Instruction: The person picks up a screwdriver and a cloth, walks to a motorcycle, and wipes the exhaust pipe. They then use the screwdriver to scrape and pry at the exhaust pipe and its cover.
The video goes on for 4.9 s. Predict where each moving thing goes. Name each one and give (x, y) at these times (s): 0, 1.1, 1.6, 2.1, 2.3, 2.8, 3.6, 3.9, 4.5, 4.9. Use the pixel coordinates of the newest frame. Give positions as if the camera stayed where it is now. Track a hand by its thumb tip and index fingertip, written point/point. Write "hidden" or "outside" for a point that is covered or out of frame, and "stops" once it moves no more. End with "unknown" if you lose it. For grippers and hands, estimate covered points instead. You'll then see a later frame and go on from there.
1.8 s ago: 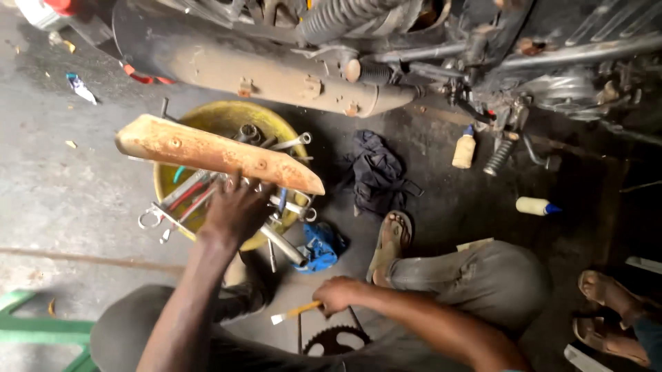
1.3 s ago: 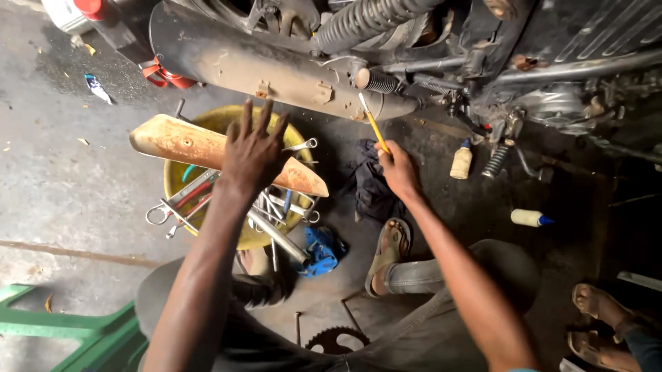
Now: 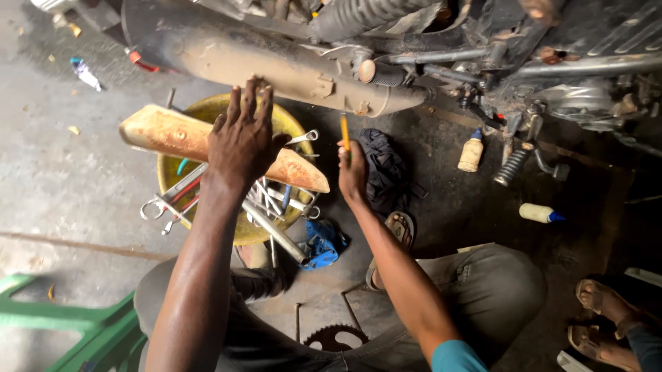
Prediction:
screwdriver with yellow shaft and green handle: (346, 148) (319, 184) (308, 187) (304, 190) (339, 187) (353, 185) (289, 146) (301, 140) (291, 147) (287, 152)
dark blue-grey cloth: (385, 172) (385, 172) (385, 172) (385, 172) (385, 172) (385, 172) (375, 171) (380, 170) (382, 116) (379, 131)
rusty exhaust heat shield: (221, 147) (207, 148) (195, 143) (180, 129) stops
yellow basin of tools: (237, 170) (230, 170) (218, 167) (202, 161) stops
left hand: (288, 137)/(264, 81) (220, 235)/(215, 234) (196, 233)/(192, 230) (164, 231)/(159, 228) (137, 227)/(124, 229) (274, 204)/(253, 194) (298, 153)/(286, 138) (309, 151)/(298, 133) (300, 156)/(289, 143) (293, 158)/(286, 143)
right hand: (342, 148)/(338, 146) (309, 182)/(309, 193) (298, 188)/(299, 196) (295, 193)/(291, 187) (331, 190)/(328, 186) (348, 189)/(343, 187) (391, 176)/(407, 165) (402, 163)/(409, 160) (398, 104)/(401, 99) (421, 108)/(431, 97)

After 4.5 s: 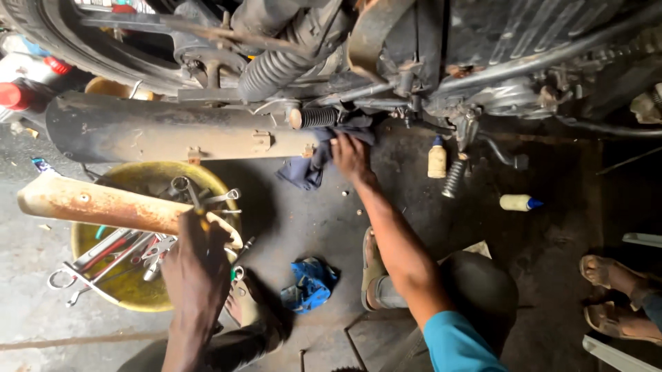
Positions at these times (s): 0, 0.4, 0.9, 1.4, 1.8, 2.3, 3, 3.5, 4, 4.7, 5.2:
screwdriver with yellow shaft and green handle: (204, 220) (199, 227) (210, 235) (214, 227) (201, 237) (198, 215) (148, 250) (120, 255) (90, 262) (80, 263) (84, 259)
dark blue-grey cloth: (323, 153) (329, 166) (331, 164) (344, 144) (330, 158) (280, 153) (213, 137) (243, 156) (144, 145) (201, 160) (290, 199)
left hand: (215, 227)/(202, 217) (206, 231)/(197, 218) (216, 228)/(209, 212) (222, 233)/(210, 219) (213, 232)/(199, 220) (215, 229)/(192, 207) (156, 242)/(133, 229) (122, 246)/(110, 237) (86, 253)/(71, 237) (70, 253)/(63, 239) (70, 246)/(63, 231)
right hand: (335, 139)/(338, 133) (362, 135)/(369, 123) (376, 117)/(384, 108) (315, 142)/(314, 138) (297, 135)/(301, 124) (259, 180)/(255, 165) (140, 154)/(129, 126) (217, 157)/(217, 136) (124, 186)/(83, 182) (175, 170)/(136, 170) (325, 200)/(324, 189)

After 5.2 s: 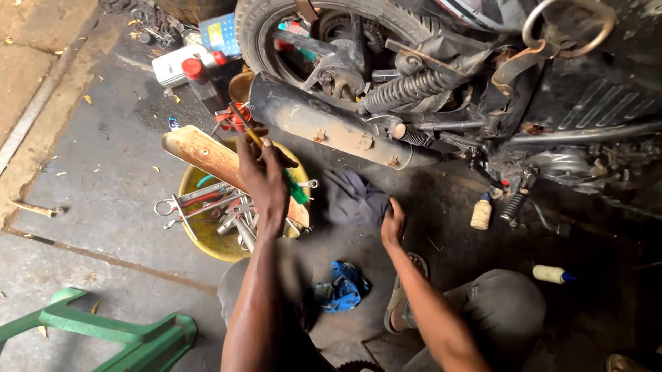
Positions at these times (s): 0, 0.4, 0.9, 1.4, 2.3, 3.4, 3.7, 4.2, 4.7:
screwdriver with yellow shaft and green handle: (267, 153) (265, 147) (263, 147) (272, 141) (283, 142) (268, 139) (270, 134) (357, 157) (378, 157)
dark blue-grey cloth: (354, 198) (337, 169) (336, 170) (341, 164) (367, 170) (333, 159) (329, 159) (326, 156) (365, 209)
left hand: (265, 141)/(264, 130) (265, 134)/(263, 124) (262, 133)/(259, 123) (272, 130)/(271, 121) (281, 130)/(281, 119) (268, 129)/(266, 118) (271, 127)/(267, 114) (357, 158)/(352, 151) (381, 158)/(376, 157)
right hand: (386, 205)/(387, 197) (335, 141)/(335, 125) (361, 186)/(356, 173) (337, 132)/(329, 109) (369, 142)/(367, 127) (349, 158)/(335, 145) (343, 163)/(327, 149) (366, 152)/(363, 143) (372, 184)/(383, 157)

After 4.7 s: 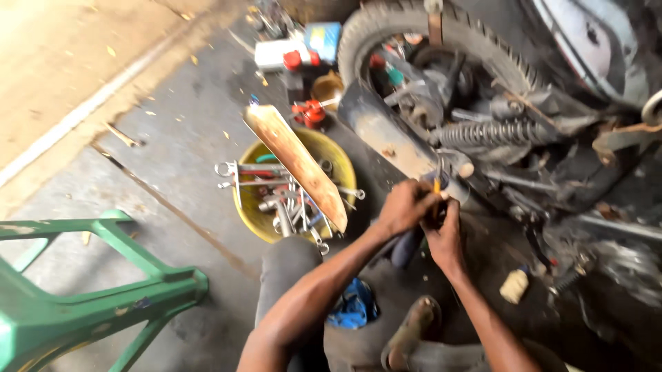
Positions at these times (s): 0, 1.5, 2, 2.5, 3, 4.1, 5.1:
screwdriver with yellow shaft and green handle: (437, 193) (454, 228) (449, 229) (436, 231) (440, 233) (432, 231) (427, 235)
dark blue-grey cloth: (409, 238) (370, 196) (349, 150) (317, 134) (384, 182) (407, 184) (448, 209)
left hand: (442, 195)/(435, 193) (364, 184)/(367, 176) (354, 133)/(360, 146) (332, 133)/(336, 135) (371, 159)/(376, 164) (416, 206)/(424, 203) (421, 219)/(425, 192)
right hand: (421, 217)/(441, 196) (434, 214)/(433, 203) (433, 220)/(434, 210) (424, 231)/(427, 218) (426, 233)/(430, 222) (422, 230)/(426, 223) (418, 235)/(423, 225)

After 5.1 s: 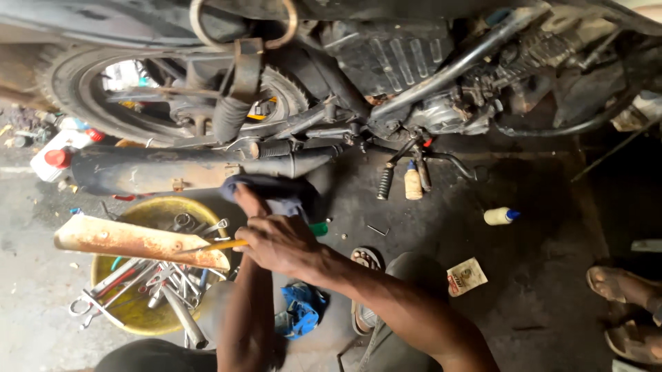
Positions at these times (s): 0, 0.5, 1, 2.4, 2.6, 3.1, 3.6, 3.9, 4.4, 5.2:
screwdriver with yellow shaft and green handle: (250, 242) (241, 238) (251, 233) (232, 219) (228, 218) (240, 217) (262, 192) (261, 184) (199, 183) (94, 187)
dark blue-grey cloth: (271, 194) (309, 197) (311, 159) (270, 195) (287, 191) (296, 190) (309, 257) (309, 257) (309, 257) (309, 238)
left hand: (262, 218)/(243, 195) (318, 195)/(312, 178) (308, 182)/(306, 172) (274, 209)/(275, 202) (270, 205)/(270, 199) (277, 190)/(276, 184) (278, 231)/(283, 215) (245, 196)/(249, 180) (200, 175)/(206, 170) (89, 177)/(105, 171)
right hand: (239, 250)/(241, 236) (235, 248)/(234, 236) (247, 237)/(250, 229) (232, 223)/(236, 213) (229, 224)/(234, 216) (235, 222)/(243, 213) (246, 195)/(245, 194) (259, 194)/(256, 179) (260, 197)/(254, 186) (317, 239)/(324, 235)

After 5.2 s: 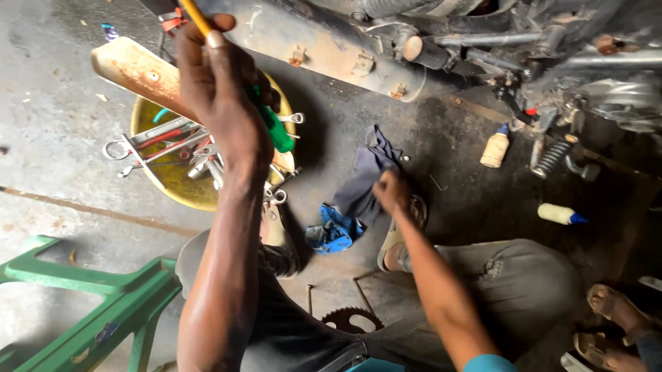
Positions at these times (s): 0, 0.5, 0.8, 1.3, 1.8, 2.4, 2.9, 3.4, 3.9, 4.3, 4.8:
screwdriver with yellow shaft and green handle: (230, 62) (229, 53) (236, 61) (229, 65) (218, 64) (219, 38) (365, 109) (362, 208) (332, 203) stops
dark blue-grey cloth: (369, 181) (409, 92) (403, 108) (391, 115) (377, 112) (356, 184) (347, 195) stops
rusty exhaust heat shield: (176, 91) (176, 91) (176, 91) (176, 91) (176, 91) (176, 91) (176, 91) (176, 91) (202, 102) (223, 133) (252, 185)
left hand: (210, 33)/(230, 31) (213, 29)/(235, 29) (226, 37)/(244, 36) (216, 40)/(232, 39) (200, 36)/(219, 36) (222, 45)/(215, 20) (366, 112)/(361, 103) (250, 149)/(236, 146) (239, 133)/(226, 130) (274, 147)/(263, 143) (153, 171)/(156, 148)
right hand: (374, 183)/(381, 181) (403, 97)/(406, 79) (415, 92)/(414, 78) (415, 112)/(429, 104) (400, 108)/(401, 101) (378, 211)/(378, 209) (382, 133)/(375, 111) (353, 207)/(358, 207) (341, 169)/(341, 162) (309, 156)/(305, 151) (396, 202)/(382, 199)

